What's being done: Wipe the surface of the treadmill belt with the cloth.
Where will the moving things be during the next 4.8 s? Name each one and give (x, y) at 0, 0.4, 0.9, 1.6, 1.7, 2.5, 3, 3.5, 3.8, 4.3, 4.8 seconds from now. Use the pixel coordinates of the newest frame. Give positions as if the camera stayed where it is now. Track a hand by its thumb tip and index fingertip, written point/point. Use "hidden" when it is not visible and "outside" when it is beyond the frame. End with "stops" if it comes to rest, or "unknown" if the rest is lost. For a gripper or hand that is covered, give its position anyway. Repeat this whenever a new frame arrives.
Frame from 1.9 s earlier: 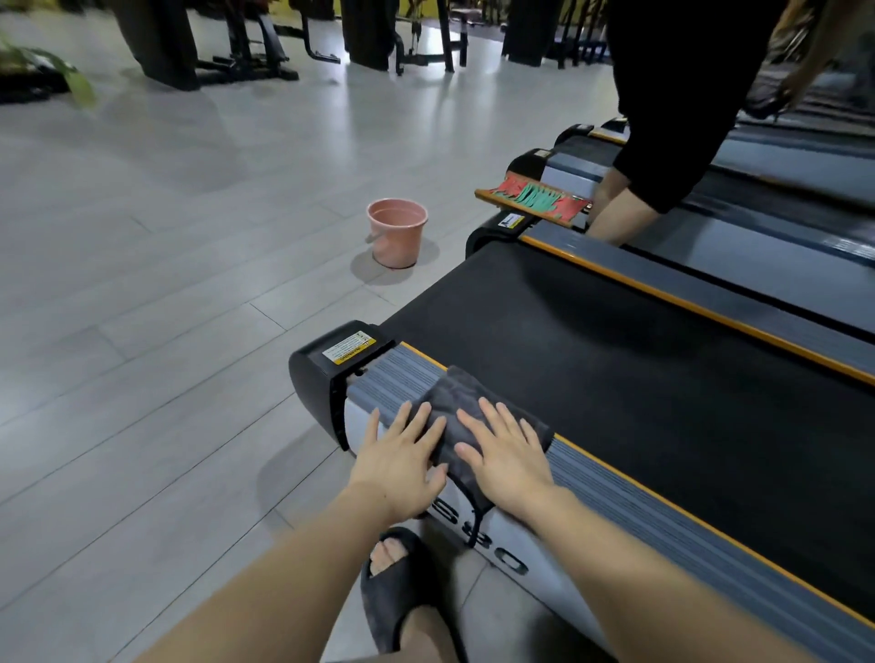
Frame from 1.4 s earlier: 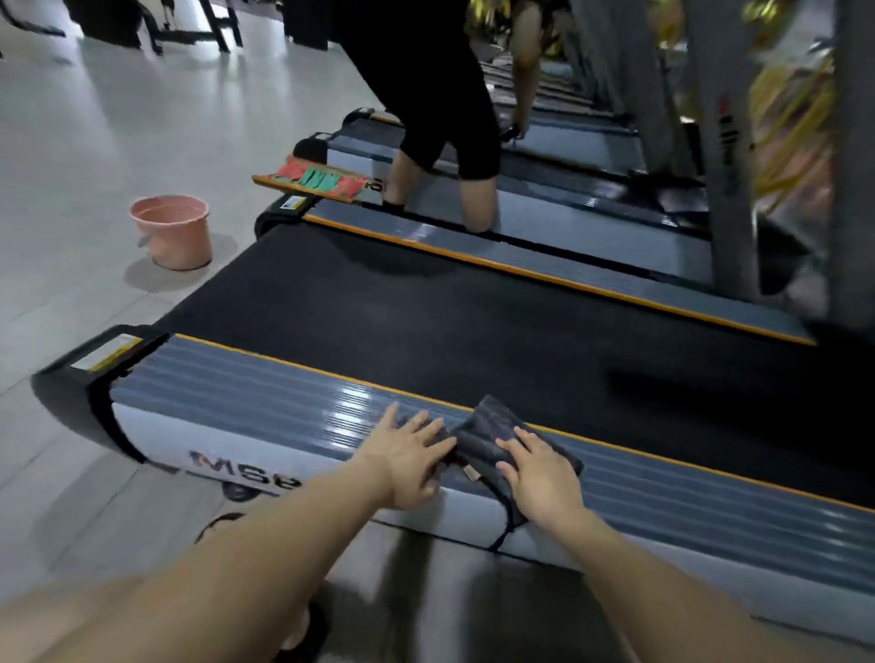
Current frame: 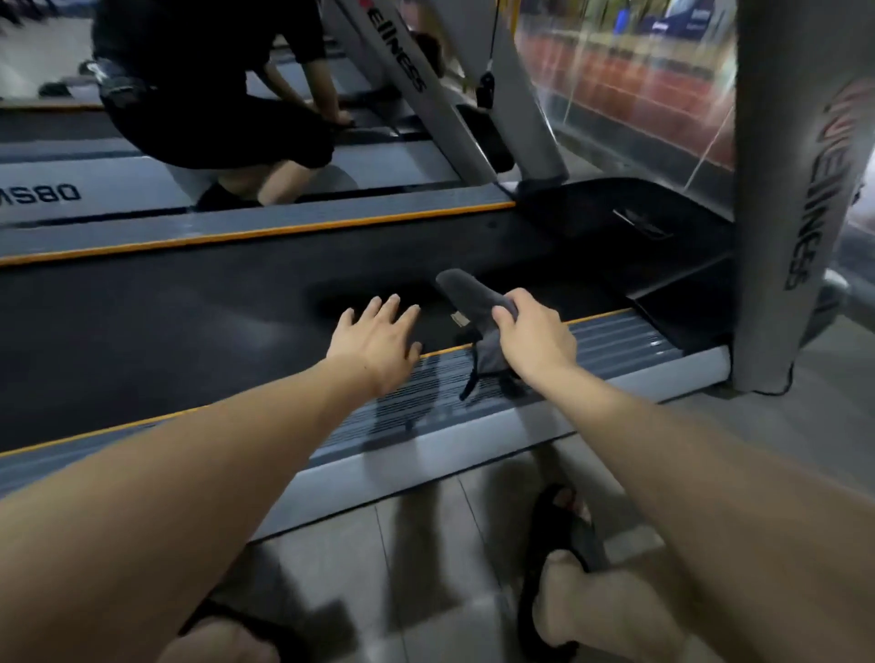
dark grey cloth: (485, 317) (481, 254) (468, 231) (496, 217) (490, 216) (458, 221) (464, 222) (475, 215) (508, 214) (496, 216) (488, 222)
left hand: (418, 339)/(413, 301) (429, 298)/(428, 276) (423, 247)/(421, 237) (436, 243)/(431, 230) (435, 242)/(426, 229) (438, 243)/(426, 230) (437, 242)/(425, 230) (441, 243)/(436, 234) stops
right hand: (501, 305)/(505, 309) (495, 248)/(499, 251) (476, 226)/(482, 215) (500, 217)/(504, 214) (490, 216)/(492, 218) (460, 224)/(458, 219) (463, 226)/(464, 222) (466, 220)/(469, 218) (506, 217)/(508, 214) (498, 222)/(497, 216) (491, 228)/(490, 220)

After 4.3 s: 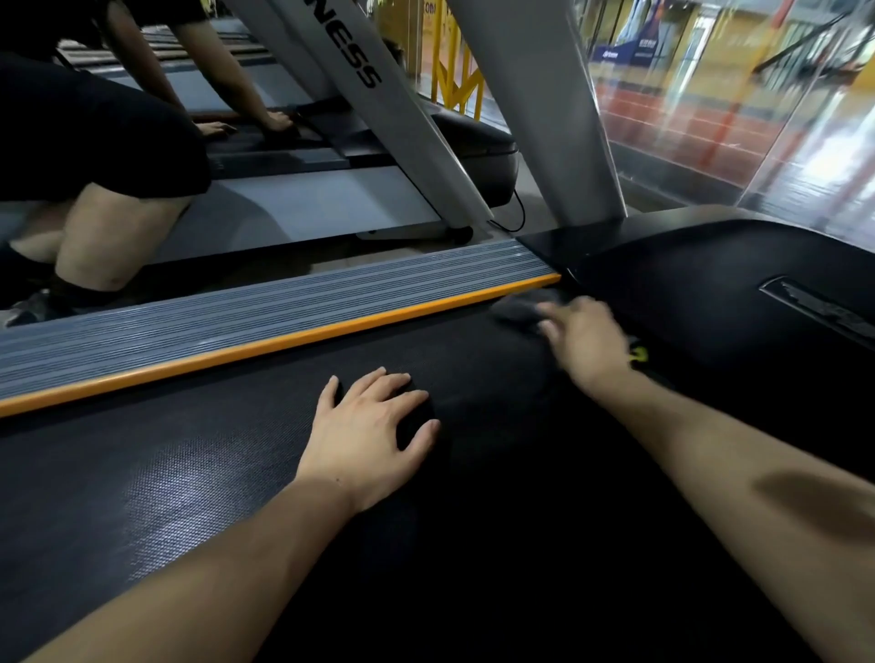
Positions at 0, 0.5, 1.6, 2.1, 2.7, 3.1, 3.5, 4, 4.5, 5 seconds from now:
dark grey cloth: (539, 313) (528, 329) (567, 323) (555, 331) (611, 326) (540, 364) (494, 391) (504, 399) (573, 383) (620, 371)
left hand: (435, 417)/(426, 389) (431, 414)/(425, 390) (438, 421)/(433, 388) (445, 426)/(434, 387) (452, 432)/(433, 388) (452, 434)/(433, 387) (453, 435)/(434, 388) (455, 440)/(436, 395) (509, 497)/(478, 430) (541, 523)/(512, 450)
right hand: (545, 327)/(541, 311) (535, 343)/(530, 324) (573, 336)/(571, 319) (567, 344)/(563, 327) (614, 339)/(613, 328) (552, 379)/(544, 357) (501, 413)/(497, 391) (516, 421)/(513, 400) (583, 405)/(584, 372) (626, 396)/(623, 369)

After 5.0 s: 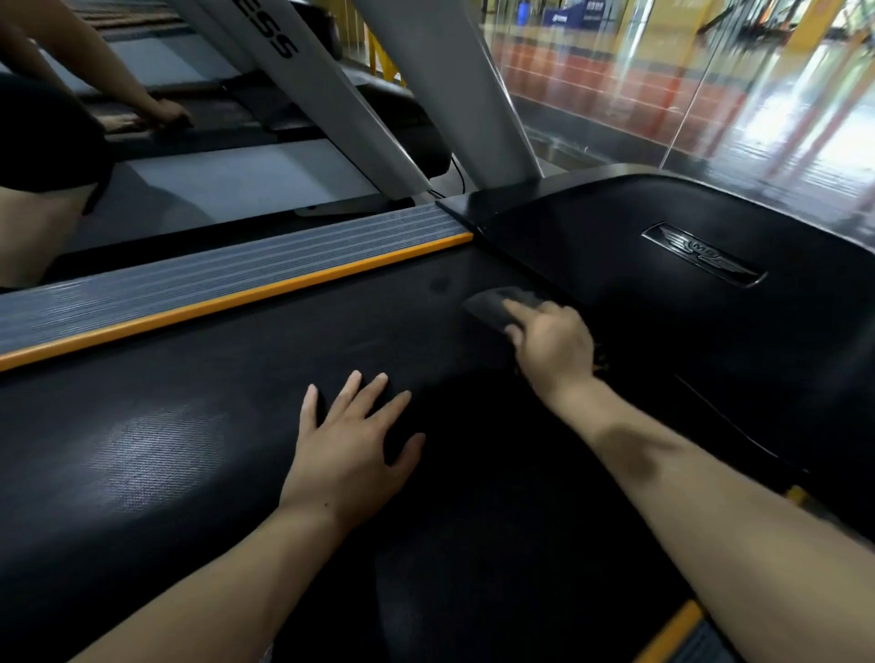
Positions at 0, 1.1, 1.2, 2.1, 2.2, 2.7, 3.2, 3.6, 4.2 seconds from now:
dark grey cloth: (509, 312) (490, 348) (458, 371) (535, 348) (483, 396) (516, 384) (570, 363) (605, 353) (606, 368)
left hand: (420, 433)/(407, 383) (415, 435)/(407, 398) (413, 435)/(406, 399) (413, 435)/(405, 397) (413, 435)/(406, 396) (419, 439)/(413, 408) (482, 510)/(437, 418) (498, 537)/(438, 421) (495, 539)/(454, 436)
right hand: (513, 332)/(512, 310) (494, 367)/(494, 358) (462, 398)/(455, 378) (533, 364)/(534, 352) (487, 419)/(482, 394) (522, 410)/(514, 385) (570, 387)/(569, 369) (615, 372)/(618, 355) (611, 388)/(610, 372)

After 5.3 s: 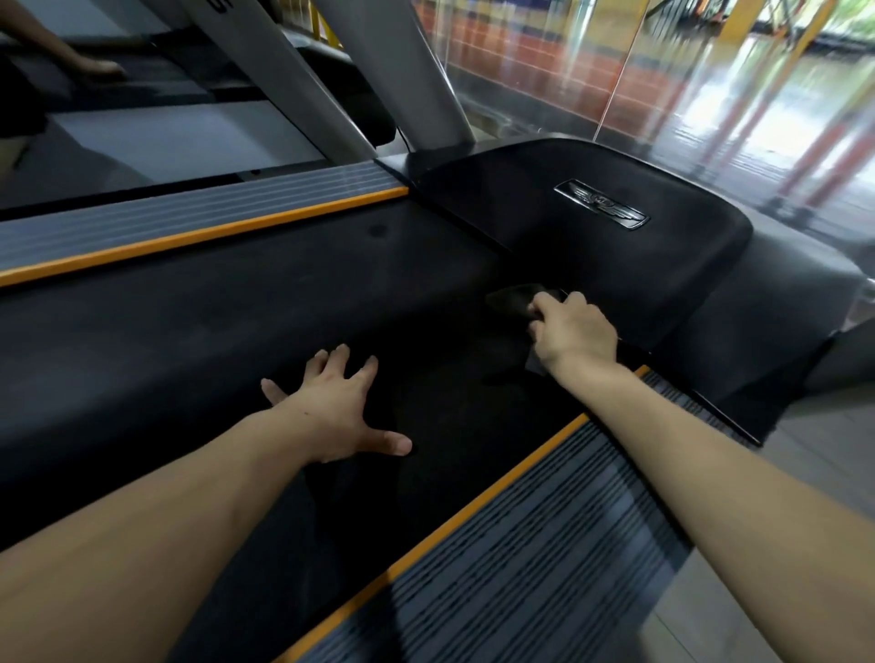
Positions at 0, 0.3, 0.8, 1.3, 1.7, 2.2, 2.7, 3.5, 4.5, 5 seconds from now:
dark grey cloth: (530, 309) (493, 340) (467, 367) (516, 340) (522, 331) (403, 391) (342, 322) (251, 261) (274, 250) (269, 250)
left hand: (410, 444)/(375, 353) (409, 442)/(374, 353) (409, 440)/(374, 352) (409, 441)/(374, 353) (411, 440)/(375, 353) (306, 439)/(289, 384) (244, 386)/(229, 345) (67, 331)/(68, 305) (52, 337)/(54, 314) (41, 335)/(54, 314)
right hand: (535, 324)/(539, 314) (498, 354)/(498, 334) (466, 390)/(466, 365) (517, 351)/(519, 334) (531, 337)/(531, 329) (403, 405)/(403, 385) (340, 325)/(341, 313) (246, 246)/(248, 244) (275, 245)/(271, 244) (271, 251)/(262, 244)

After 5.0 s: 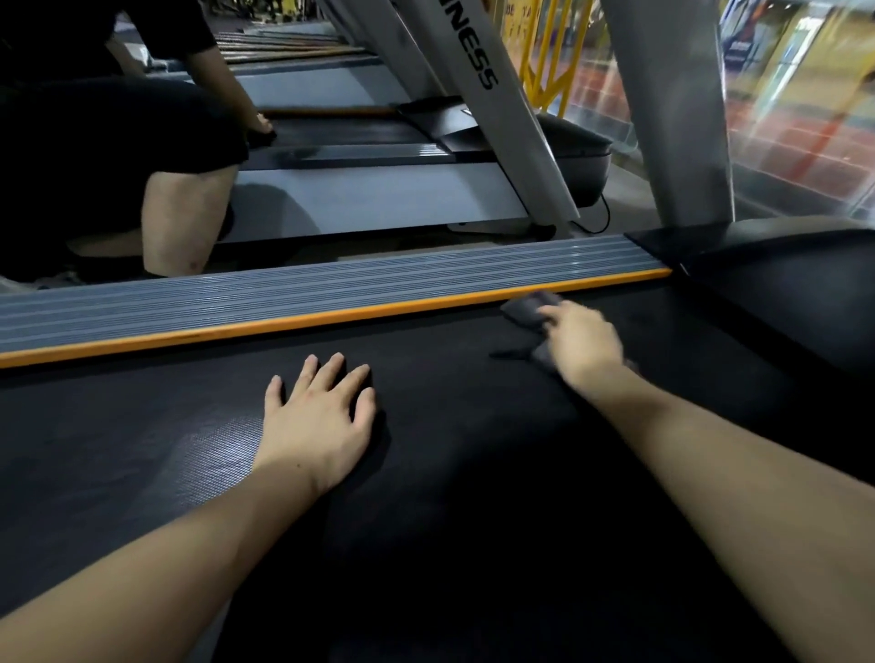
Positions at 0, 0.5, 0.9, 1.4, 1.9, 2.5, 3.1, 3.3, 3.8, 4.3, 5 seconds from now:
dark grey cloth: (541, 325) (485, 348) (414, 377) (395, 382) (418, 387) (403, 411) (424, 417) (557, 386) (519, 409) (515, 422) (597, 437)
left hand: (364, 386)/(364, 361) (353, 387)/(356, 365) (367, 398)/(353, 365) (363, 392)/(351, 364) (363, 390)/(351, 362) (355, 392)/(350, 364) (357, 398)/(354, 377) (355, 473)/(357, 435) (344, 534)/(335, 484) (343, 531)/(334, 484) (355, 528)/(331, 479)
right hand: (546, 328)/(534, 318) (493, 353)/(477, 339) (413, 398)/(401, 380) (402, 403)/(388, 387) (429, 412)/(420, 390) (399, 439)/(383, 413) (433, 442)/(415, 412) (557, 401)/(549, 373) (531, 438)/(518, 402) (538, 448)/(520, 412) (605, 465)/(595, 427)

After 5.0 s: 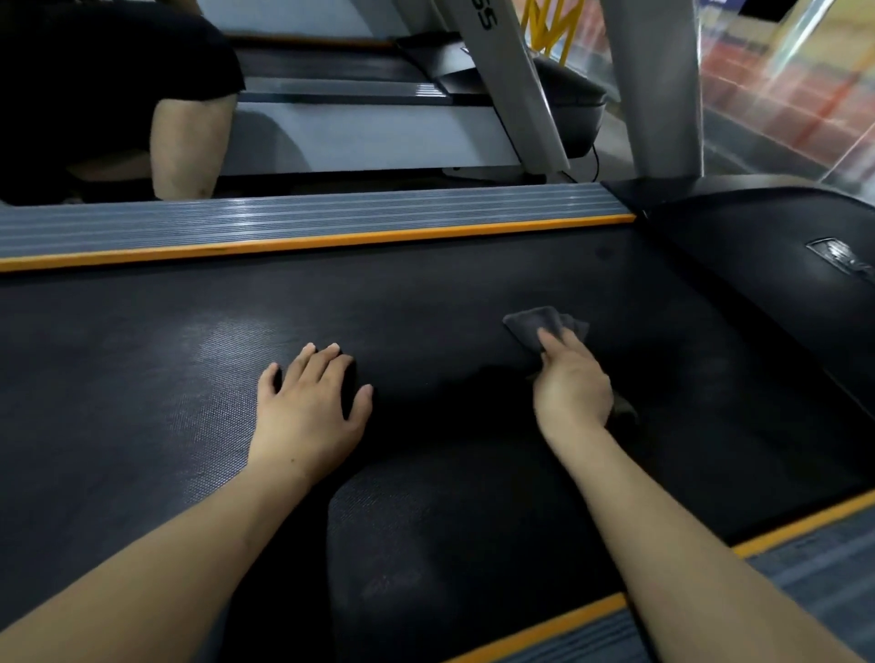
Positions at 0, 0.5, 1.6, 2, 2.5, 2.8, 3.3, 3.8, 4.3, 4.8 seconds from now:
dark grey cloth: (550, 338) (552, 349) (571, 365) (485, 408) (427, 450) (557, 423) (553, 445) (518, 463) (317, 546) (310, 574)
left hand: (366, 384)/(345, 357) (370, 385)/(347, 357) (375, 445)/(363, 400) (369, 560)/(343, 447) (369, 555)/(346, 447) (367, 554)/(348, 448) (303, 607)/(290, 489) (282, 610)/(277, 506) (197, 630)/(194, 551) outside/(155, 626)
right hand: (554, 357)/(549, 331) (562, 374)/(554, 346) (578, 390)/(574, 357) (502, 440)/(483, 399) (454, 488)/(428, 439) (553, 453)/(541, 413) (560, 480)/(546, 433) (542, 501)/(521, 448) (349, 578)/(314, 515) (325, 587)/(305, 540)

